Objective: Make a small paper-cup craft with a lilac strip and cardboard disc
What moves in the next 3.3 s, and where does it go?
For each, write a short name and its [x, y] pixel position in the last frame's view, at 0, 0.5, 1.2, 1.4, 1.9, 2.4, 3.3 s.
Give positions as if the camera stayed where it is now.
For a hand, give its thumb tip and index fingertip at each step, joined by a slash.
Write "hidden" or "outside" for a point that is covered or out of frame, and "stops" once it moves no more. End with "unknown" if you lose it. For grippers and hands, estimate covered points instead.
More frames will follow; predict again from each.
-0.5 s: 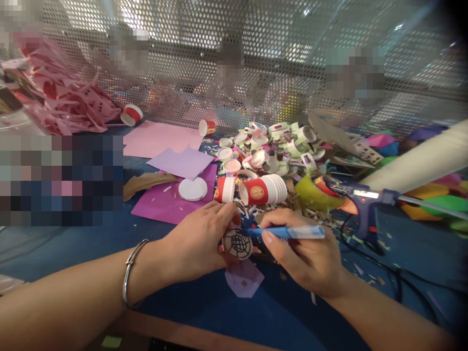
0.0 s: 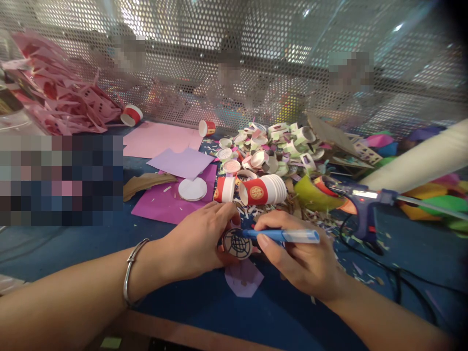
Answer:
blue marker pen: [279, 236] [275, 240] [275, 241] [273, 238] [275, 239] [280, 243] [285, 246]
right hand: [264, 234]/[258, 234] [261, 240]/[255, 240] [260, 242]/[255, 244] [261, 239]/[253, 239] [260, 240]/[254, 241] [265, 245]/[260, 251] [270, 245]/[266, 251]

